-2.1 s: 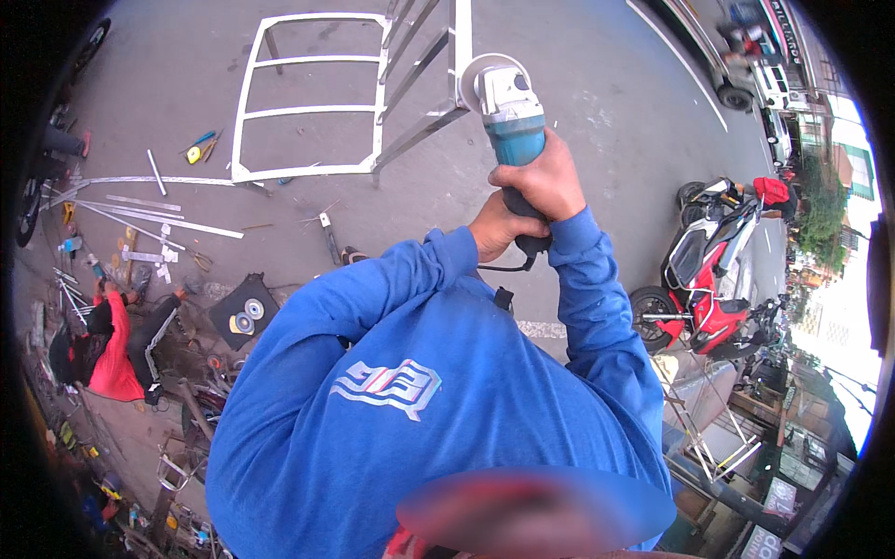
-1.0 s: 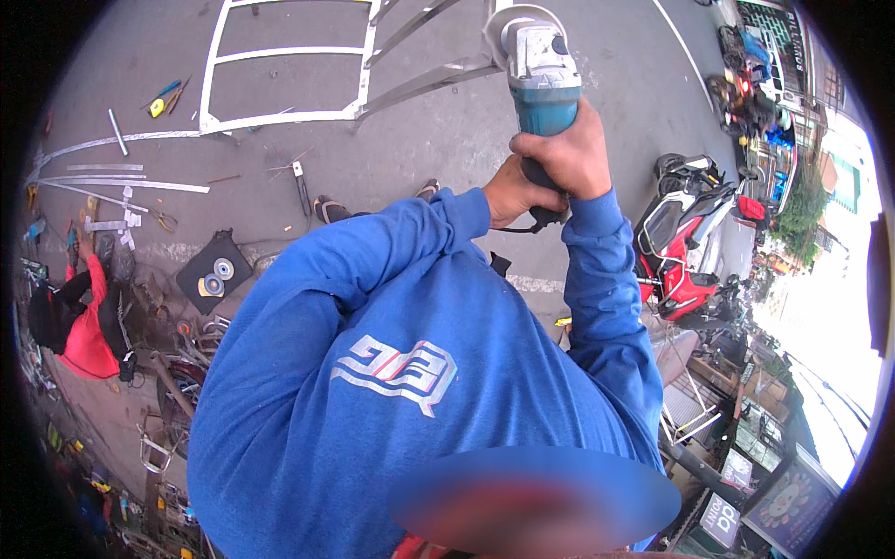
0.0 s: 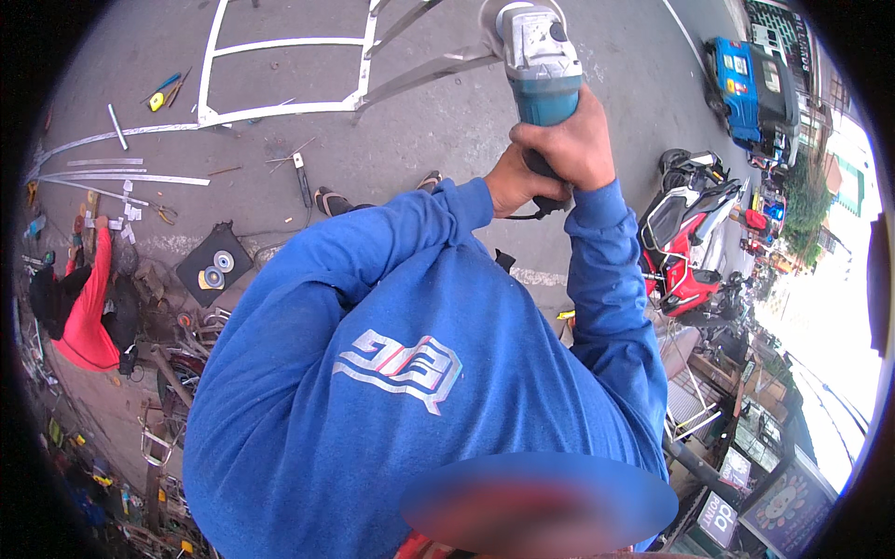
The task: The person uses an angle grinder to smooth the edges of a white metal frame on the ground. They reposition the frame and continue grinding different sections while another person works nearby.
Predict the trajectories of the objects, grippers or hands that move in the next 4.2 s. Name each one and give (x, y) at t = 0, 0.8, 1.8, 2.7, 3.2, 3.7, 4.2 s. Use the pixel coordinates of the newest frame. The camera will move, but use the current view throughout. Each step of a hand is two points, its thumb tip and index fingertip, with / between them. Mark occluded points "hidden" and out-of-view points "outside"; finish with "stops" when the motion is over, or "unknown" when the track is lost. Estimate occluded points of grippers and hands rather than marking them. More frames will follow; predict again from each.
left hand: (564, 196)/(571, 162) (562, 197)/(569, 164) (561, 194)/(566, 160) (553, 199)/(562, 174) (548, 191)/(555, 167) (547, 191)/(555, 166) (526, 190)/(530, 175)
right hand: (523, 126)/(544, 89) (521, 124)/(542, 86) (517, 122)/(536, 84) (517, 129)/(540, 99) (509, 122)/(531, 93) (511, 123)/(534, 91) (506, 121)/(521, 99)

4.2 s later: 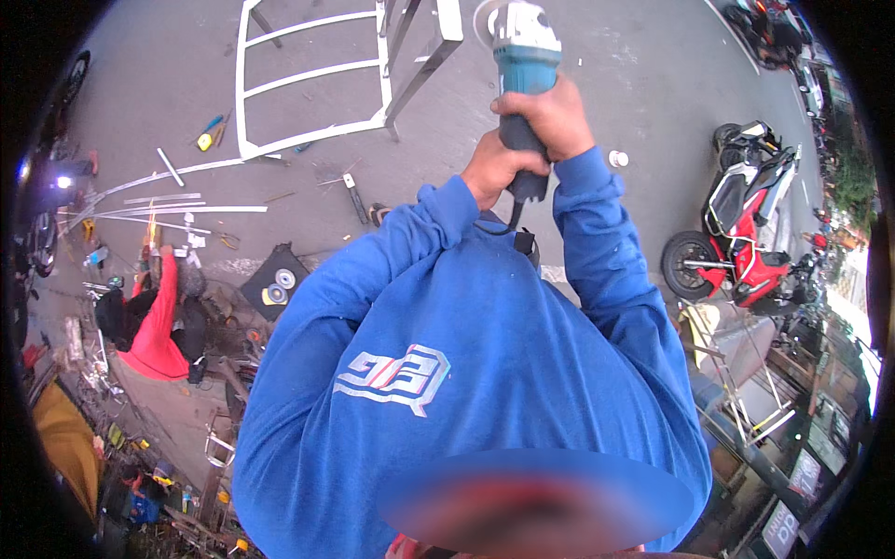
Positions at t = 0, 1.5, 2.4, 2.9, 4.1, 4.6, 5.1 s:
teal and silver angle grinder: (526, 75) (456, 78) (448, 73) (446, 73) (448, 73) (441, 75) (441, 77)
left hand: (538, 173)/(541, 158) (471, 169)/(452, 151) (451, 166)/(432, 149) (441, 165)/(424, 141) (454, 166)/(428, 141) (440, 168)/(425, 140) (440, 170)/(425, 145)
right hand: (499, 107)/(515, 84) (440, 108)/(425, 101) (435, 107)/(425, 93) (434, 101)/(425, 79) (428, 104)/(426, 81) (424, 107)/(423, 84) (423, 104)/(421, 86)

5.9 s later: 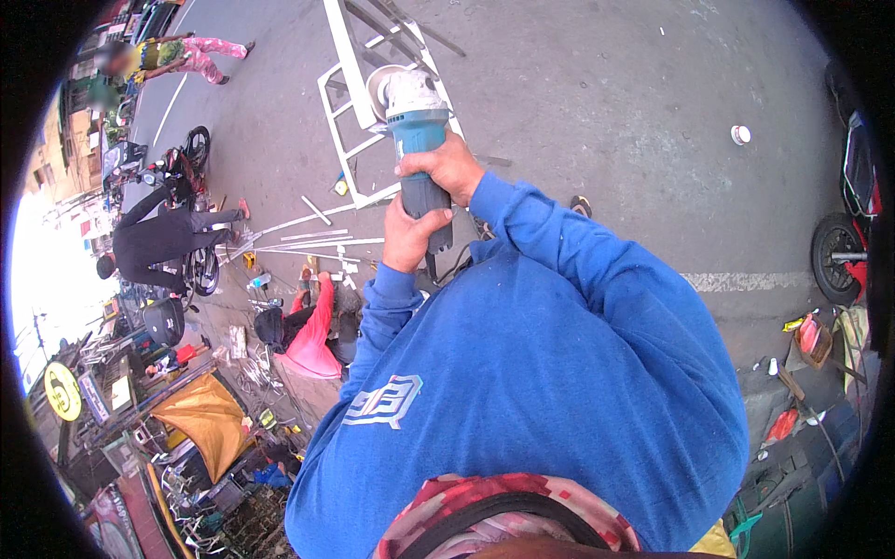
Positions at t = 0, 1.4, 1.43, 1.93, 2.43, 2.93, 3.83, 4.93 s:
teal and silver angle grinder: (418, 133) (416, 142) (415, 143) (426, 138) (443, 136) (449, 151) (484, 147) (476, 151)
left hand: (443, 213)/(434, 196) (448, 224)/(434, 209) (448, 224)/(433, 208) (461, 221)/(448, 197) (473, 227)/(477, 175) (473, 236)/(483, 203) (494, 233)/(503, 202) (494, 248)/(504, 215)
right hand: (401, 168)/(406, 145) (402, 179)/(402, 160) (401, 180)/(401, 160) (414, 173)/(419, 153) (416, 178)/(435, 142) (409, 188)/(436, 154) (440, 180)/(471, 150) (425, 187)/(462, 150)

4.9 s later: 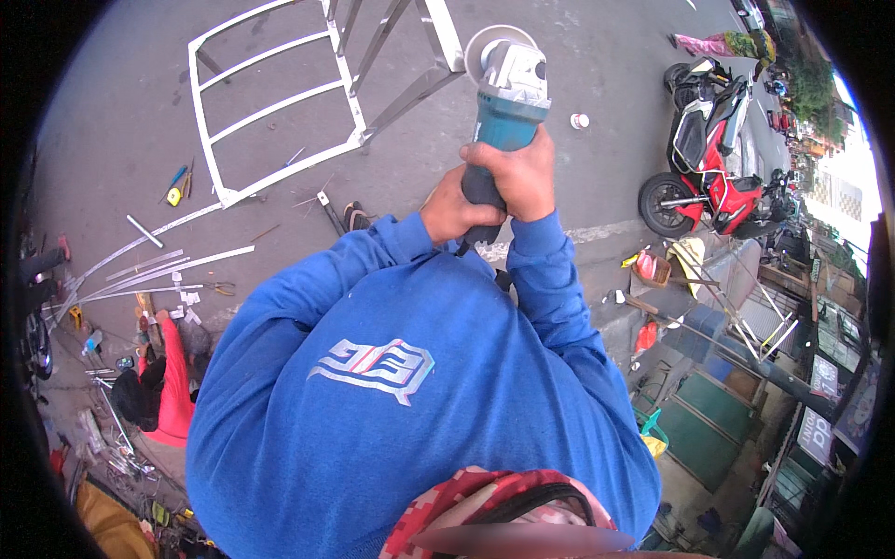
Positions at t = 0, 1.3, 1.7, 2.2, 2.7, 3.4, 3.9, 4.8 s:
teal and silver angle grinder: (508, 120) (485, 133) (459, 133) (452, 131) (455, 136) (461, 138) (463, 139) (454, 143)
left hand: (501, 213)/(502, 183) (462, 205)/(465, 179) (451, 204)/(453, 183) (460, 199)/(460, 179) (461, 200)/(462, 177) (462, 201)/(464, 180) stops
right hand: (470, 146)/(496, 117) (452, 155)/(473, 137) (432, 161)/(450, 134) (433, 168)/(452, 128) (435, 169)/(451, 133) (437, 168)/(455, 134) (437, 169)/(455, 135) (432, 172)/(449, 139)

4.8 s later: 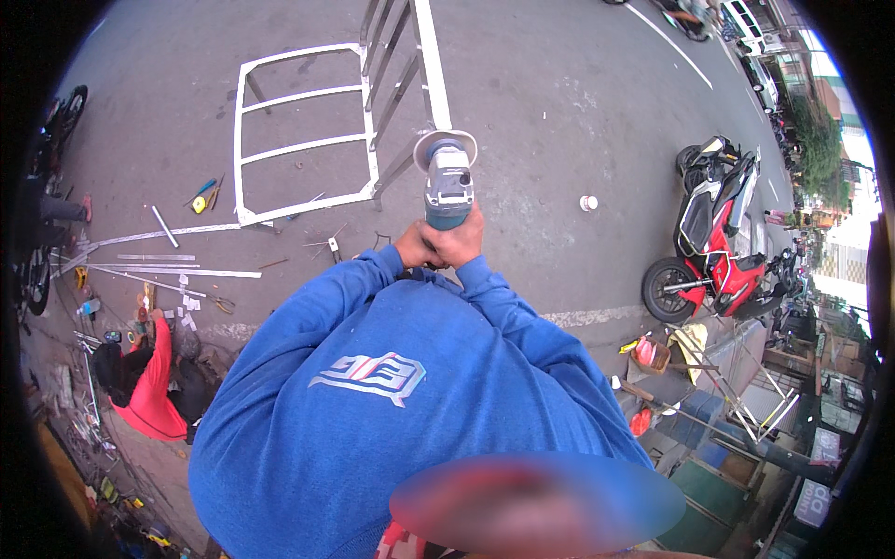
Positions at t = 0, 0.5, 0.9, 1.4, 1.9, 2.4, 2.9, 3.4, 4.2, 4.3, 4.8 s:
teal and silver angle grinder: (447, 201) (449, 198) (442, 200) (444, 198) (449, 200) (453, 202) (456, 201) (449, 200) (416, 215) stops
left hand: (445, 263)/(454, 238) (439, 262)/(444, 239) (435, 259)/(439, 239) (436, 260)/(440, 232) (435, 261)/(440, 237) (429, 264)/(434, 237) (438, 263)/(440, 235) (435, 270)/(434, 240) (383, 288)/(411, 274) (387, 288)/(415, 274) (398, 287)/(425, 270)
right hand: (422, 224)/(442, 197) (417, 223)/(440, 196) (416, 227)/(429, 197) (416, 225)/(430, 195) (419, 225)/(435, 197) (418, 222)/(444, 198) (421, 223)/(435, 198) (417, 228)/(434, 206) (375, 217)/(414, 210) (376, 217)/(415, 211) (383, 221)/(423, 211)

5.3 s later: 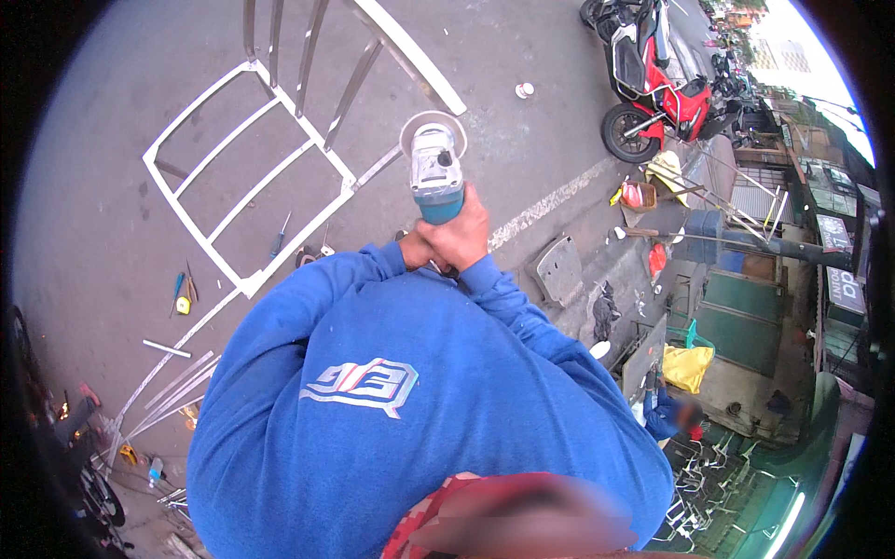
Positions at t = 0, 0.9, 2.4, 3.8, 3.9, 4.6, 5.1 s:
teal and silver angle grinder: (436, 190) (431, 186) (414, 173) (413, 177) (412, 176) (410, 170) (407, 170)
left hand: (445, 266)/(457, 245) (440, 263)/(452, 239) (425, 254)/(436, 234) (422, 251)/(433, 228) (421, 250)/(432, 227) (418, 243)/(428, 218) (414, 238)/(422, 210)
right hand: (423, 219)/(450, 191) (418, 215)/(444, 187) (410, 210)/(435, 176) (404, 208)/(428, 175) (403, 209)/(427, 170) (399, 202)/(422, 165) (396, 201)/(418, 167)

